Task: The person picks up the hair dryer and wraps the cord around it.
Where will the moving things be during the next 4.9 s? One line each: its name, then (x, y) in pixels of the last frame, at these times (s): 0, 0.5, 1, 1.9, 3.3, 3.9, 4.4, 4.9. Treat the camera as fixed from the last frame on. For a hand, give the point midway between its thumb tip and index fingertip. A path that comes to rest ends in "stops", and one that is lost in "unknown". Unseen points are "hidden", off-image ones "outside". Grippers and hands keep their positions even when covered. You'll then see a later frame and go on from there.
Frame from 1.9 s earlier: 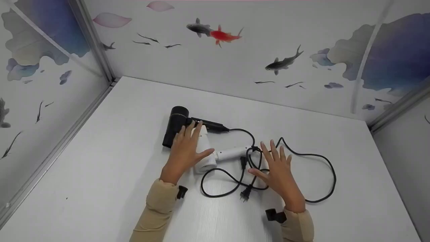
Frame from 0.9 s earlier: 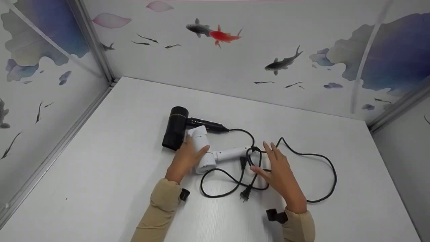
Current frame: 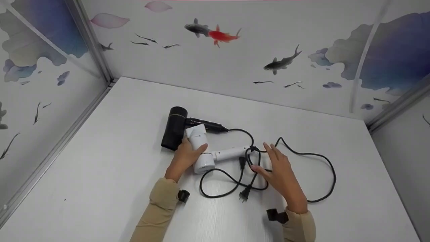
white hair dryer with black cord: (208, 153) (204, 144) (200, 136) (211, 138) (211, 138) (205, 134) (206, 136) (209, 142)
left hand: (198, 140) (196, 133) (193, 128) (203, 126) (208, 128) (201, 125) (206, 128) (208, 132)
right hand: (262, 156) (266, 155) (269, 153) (274, 147) (277, 147) (260, 159) (262, 162) (275, 159)

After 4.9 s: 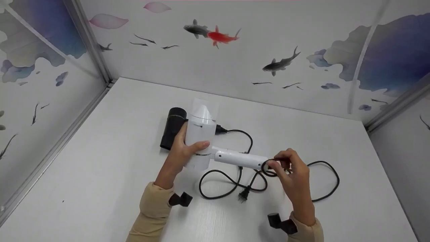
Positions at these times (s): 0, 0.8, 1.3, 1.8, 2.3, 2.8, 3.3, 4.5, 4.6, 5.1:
white hair dryer with black cord: (208, 143) (206, 140) (198, 133) (194, 131) (199, 134) (207, 141) (210, 146) (205, 140) (203, 137) (195, 132)
left hand: (207, 133) (204, 130) (196, 125) (192, 123) (197, 125) (206, 131) (210, 134) (202, 129) (199, 127) (194, 124)
right hand: (274, 160) (271, 161) (256, 161) (262, 163) (266, 161) (276, 159) (284, 158) (268, 163) (267, 162) (263, 167)

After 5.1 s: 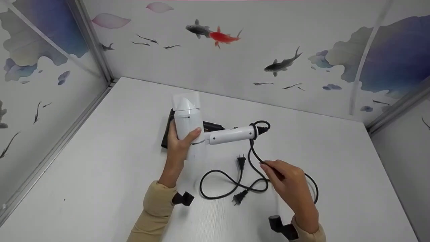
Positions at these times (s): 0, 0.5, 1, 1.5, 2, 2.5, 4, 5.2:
white hair dryer with black cord: (197, 131) (202, 134) (210, 142) (213, 147) (213, 149) (209, 141) (194, 129) (214, 147)
left hand: (196, 123) (200, 124) (210, 132) (215, 136) (215, 135) (206, 130) (192, 122) (215, 135)
right hand: (264, 168) (272, 163) (280, 162) (284, 162) (285, 159) (273, 159) (271, 157) (277, 157)

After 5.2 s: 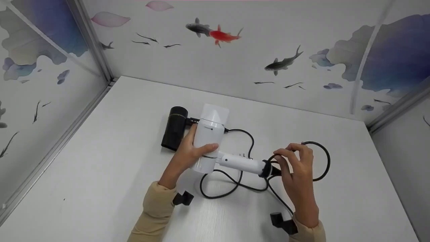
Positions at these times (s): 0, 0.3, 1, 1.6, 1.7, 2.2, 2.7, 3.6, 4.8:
white hair dryer with black cord: (214, 147) (214, 148) (211, 148) (207, 141) (204, 137) (197, 132) (196, 130) (212, 146) (208, 142)
left hand: (215, 134) (216, 136) (212, 136) (204, 128) (201, 126) (194, 122) (195, 123) (214, 135) (207, 131)
right hand: (278, 156) (277, 155) (275, 164) (264, 164) (261, 162) (258, 163) (261, 164) (278, 158) (269, 161)

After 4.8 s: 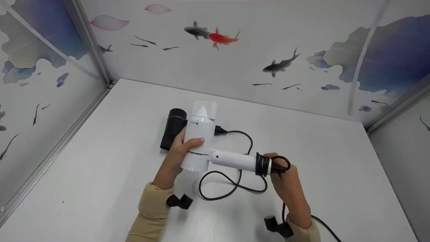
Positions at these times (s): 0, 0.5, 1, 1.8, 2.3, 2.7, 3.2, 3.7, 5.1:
white hair dryer with black cord: (206, 144) (200, 136) (193, 132) (191, 131) (195, 132) (200, 136) (212, 145) (217, 152) (205, 140)
left hand: (205, 132) (197, 126) (189, 122) (188, 123) (192, 124) (199, 126) (212, 135) (219, 140) (203, 129)
right hand: (268, 162) (258, 165) (260, 161) (258, 164) (264, 164) (270, 160) (278, 160) (278, 162) (259, 165)

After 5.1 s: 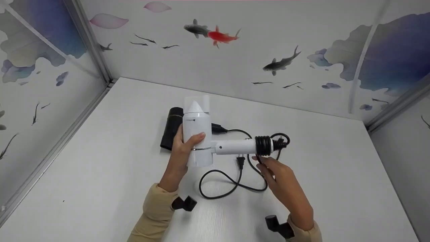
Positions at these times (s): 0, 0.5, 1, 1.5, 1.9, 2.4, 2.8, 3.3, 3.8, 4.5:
white hair dryer with black cord: (206, 139) (201, 135) (195, 132) (197, 132) (210, 139) (218, 149) (216, 153) (216, 155) (209, 143) (205, 136)
left hand: (203, 128) (199, 126) (193, 124) (195, 124) (207, 129) (219, 137) (220, 141) (218, 140) (209, 132) (203, 128)
right hand: (259, 164) (258, 163) (264, 165) (266, 160) (273, 155) (276, 159) (272, 167) (270, 169) (259, 164) (259, 158)

